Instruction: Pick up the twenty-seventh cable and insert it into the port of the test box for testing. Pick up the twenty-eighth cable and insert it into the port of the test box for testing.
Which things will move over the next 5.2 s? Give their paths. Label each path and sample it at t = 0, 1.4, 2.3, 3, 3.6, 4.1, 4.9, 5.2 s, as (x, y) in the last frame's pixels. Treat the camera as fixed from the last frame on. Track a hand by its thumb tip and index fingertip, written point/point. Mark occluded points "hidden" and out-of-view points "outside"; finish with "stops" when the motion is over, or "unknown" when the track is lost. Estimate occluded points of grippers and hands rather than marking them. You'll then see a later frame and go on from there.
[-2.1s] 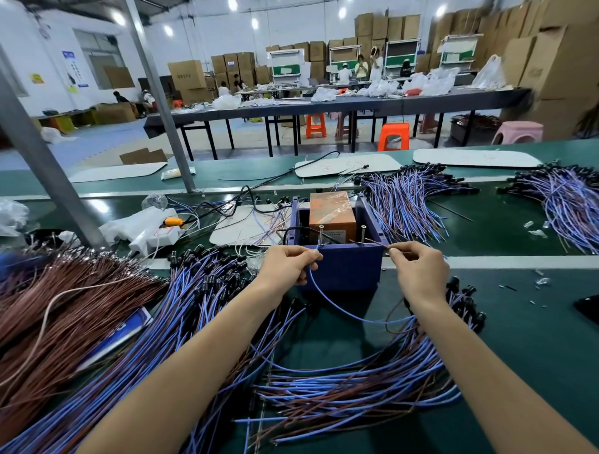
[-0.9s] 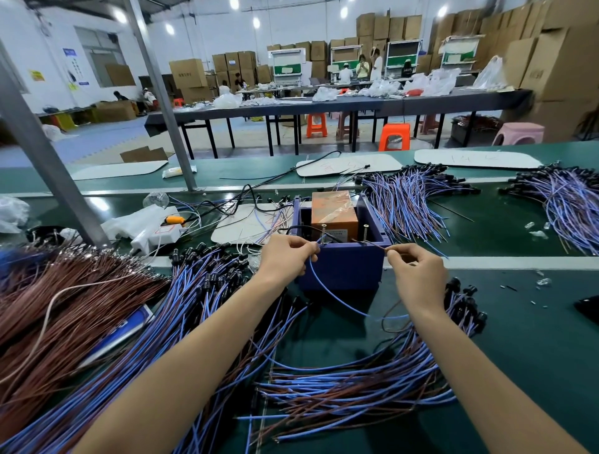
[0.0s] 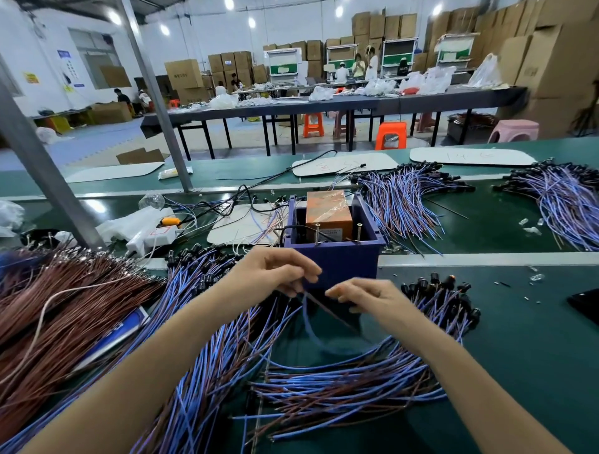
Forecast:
blue and brown cable with black socket: hidden (319, 318) (352, 294) (385, 274) (355, 284) (346, 297) (348, 327) (347, 324)
blue and brown cable with black socket: hidden hidden hidden hidden (257, 348) (262, 327) (313, 330) (310, 329)
left hand: (301, 271)/(320, 275) (290, 334)/(295, 336) (367, 310)/(372, 291) (313, 308)/(322, 318) (261, 282)/(269, 288) (254, 265)/(263, 269) (330, 257)/(326, 261) (325, 256)/(322, 254)
right hand: (337, 288)/(324, 297) (354, 287)/(343, 295) (372, 238)/(364, 249) (477, 227)/(467, 239) (451, 250)/(436, 253) (422, 273)/(410, 313) (332, 268)/(327, 263) (360, 251)/(358, 250)

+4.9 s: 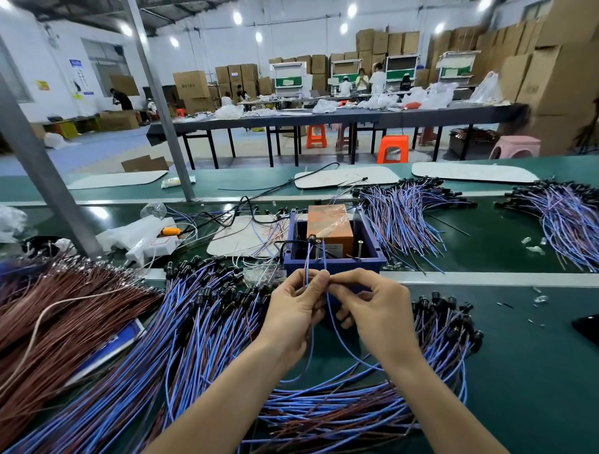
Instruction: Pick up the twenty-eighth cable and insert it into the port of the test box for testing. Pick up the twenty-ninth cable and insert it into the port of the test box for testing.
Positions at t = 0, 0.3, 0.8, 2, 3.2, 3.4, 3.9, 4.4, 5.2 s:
blue and brown cable with black socket: (311, 351) (308, 350) (304, 347) (303, 348) (300, 352) (299, 312) (354, 302) (372, 355) (370, 342)
left hand: (329, 275)/(326, 279) (325, 273)/(322, 272) (316, 269)/(314, 273) (308, 271)/(309, 277) (312, 273)/(315, 277) (288, 254)/(304, 256) (340, 308)/(356, 330) (303, 353)/(303, 367) (334, 304)/(337, 303)
right hand: (331, 287)/(326, 282) (360, 270)/(358, 269) (372, 261)/(368, 262) (375, 260)/(371, 260) (338, 273)/(329, 265) (306, 323)/(290, 317) (372, 266)/(354, 284) (441, 290)/(435, 314) (338, 306)/(331, 300)

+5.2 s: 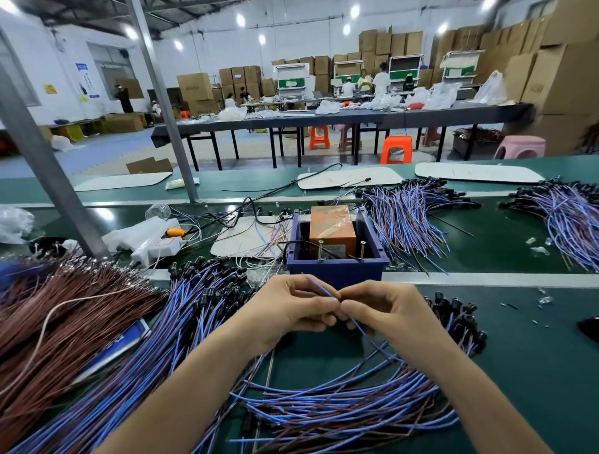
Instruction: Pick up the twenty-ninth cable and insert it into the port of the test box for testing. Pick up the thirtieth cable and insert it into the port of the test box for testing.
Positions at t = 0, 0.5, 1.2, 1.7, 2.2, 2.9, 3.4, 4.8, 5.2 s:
blue and brown cable with black socket: (373, 342) (366, 334) (363, 333) (362, 329) (332, 334) hidden hidden hidden hidden
blue and brown cable with black socket: hidden hidden hidden hidden hidden hidden hidden (367, 320) (356, 352)
left hand: (337, 304)/(340, 302) (331, 268)/(338, 271) (315, 267)/(323, 271) (308, 265)/(318, 271) (279, 310)/(291, 286) outside/(357, 432) (249, 331)/(255, 321) (284, 336)/(291, 348) (297, 299)/(303, 298)
right hand: (341, 306)/(334, 300) (375, 279)/(368, 277) (384, 265)/(381, 266) (385, 264)/(380, 267) (341, 343)/(338, 349) (387, 343)/(400, 350) (377, 337)/(393, 347) (463, 274)/(457, 291) (413, 297)/(454, 325)

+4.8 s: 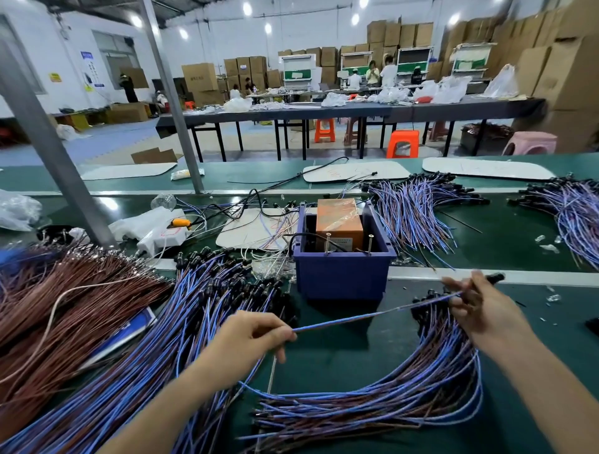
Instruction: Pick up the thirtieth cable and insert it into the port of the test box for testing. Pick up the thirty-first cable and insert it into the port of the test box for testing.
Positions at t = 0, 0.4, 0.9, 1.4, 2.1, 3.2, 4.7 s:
blue and brown cable with black socket: (374, 314) (362, 345) (361, 350) (362, 354) (377, 340) (378, 336) (354, 340)
left hand: (290, 328)/(297, 339) (305, 291)/(310, 289) (352, 269)/(356, 265) (354, 271)/(353, 273) (334, 260)/(335, 260) (325, 259)/(326, 261) (316, 267)/(309, 246)
right hand: (472, 269)/(466, 286) (421, 292)/(462, 320) (348, 281)/(345, 281) (340, 287)/(345, 289) (374, 266)/(369, 269) (392, 262)/(385, 266) (349, 290)/(339, 287)

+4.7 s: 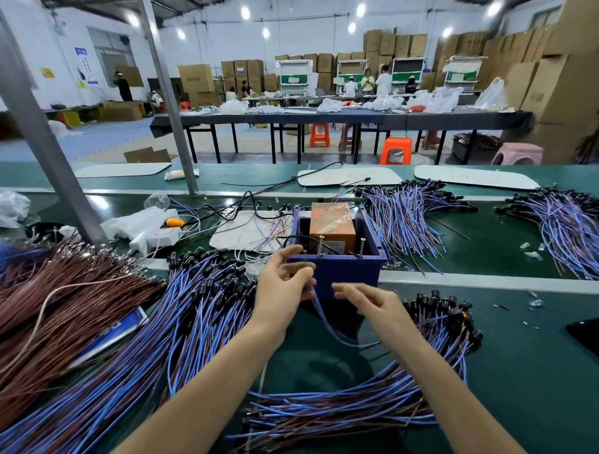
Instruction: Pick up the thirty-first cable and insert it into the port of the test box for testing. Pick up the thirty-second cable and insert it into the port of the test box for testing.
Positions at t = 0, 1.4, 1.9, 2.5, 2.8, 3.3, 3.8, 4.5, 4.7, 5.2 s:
blue and brown cable with black socket: hidden (353, 328) (375, 331) (355, 328) (357, 330) (358, 334) (358, 334) (310, 382) hidden hidden
left hand: (309, 269)/(302, 248) (356, 309)/(369, 279) (290, 340)/(297, 347) (331, 274)/(336, 272) (339, 261)/(342, 259) (326, 270)/(327, 270) (329, 269)/(330, 270) (276, 307)/(277, 303) (266, 326)/(273, 312) (303, 321)/(304, 308)
right hand: (341, 291)/(331, 289) (359, 303)/(337, 311) (475, 281)/(458, 286) (369, 277)/(380, 251) (344, 278)/(342, 280) (364, 287)/(358, 291) (373, 288)/(366, 282) (302, 359)/(298, 374) (304, 355)/(297, 368) (323, 332)/(313, 343)

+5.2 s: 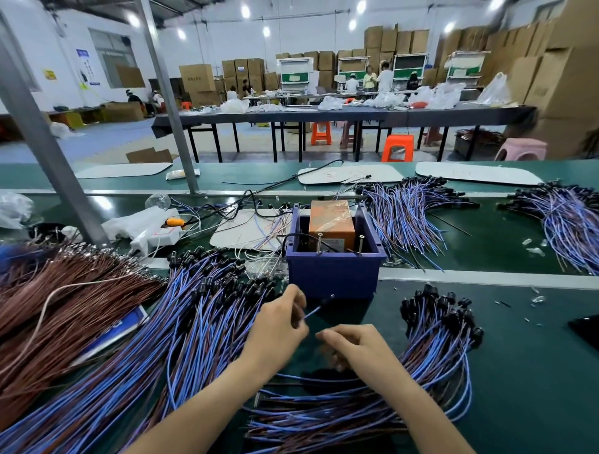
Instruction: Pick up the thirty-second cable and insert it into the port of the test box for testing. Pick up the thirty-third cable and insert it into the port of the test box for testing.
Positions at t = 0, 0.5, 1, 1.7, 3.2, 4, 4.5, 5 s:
blue and brown cable with black socket: (307, 315) (361, 327) (360, 325) (346, 324) (332, 342) (311, 353) (319, 348) (319, 348)
blue and brown cable with black socket: hidden hidden hidden hidden hidden hidden (290, 320) (371, 311)
left hand: (302, 319)/(303, 306) (306, 334)/(310, 336) (289, 303)/(292, 299) (335, 260)/(335, 260) (317, 271)/(325, 275) (258, 297)/(263, 292) (333, 284)/(341, 270) (324, 304)/(329, 314)
right hand: (322, 329)/(312, 341) (429, 285)/(416, 285) (427, 305)/(425, 318) (334, 288)/(325, 283) (358, 311)/(353, 285) (310, 337)/(299, 347) (318, 311)/(293, 305) (436, 306)/(441, 293)

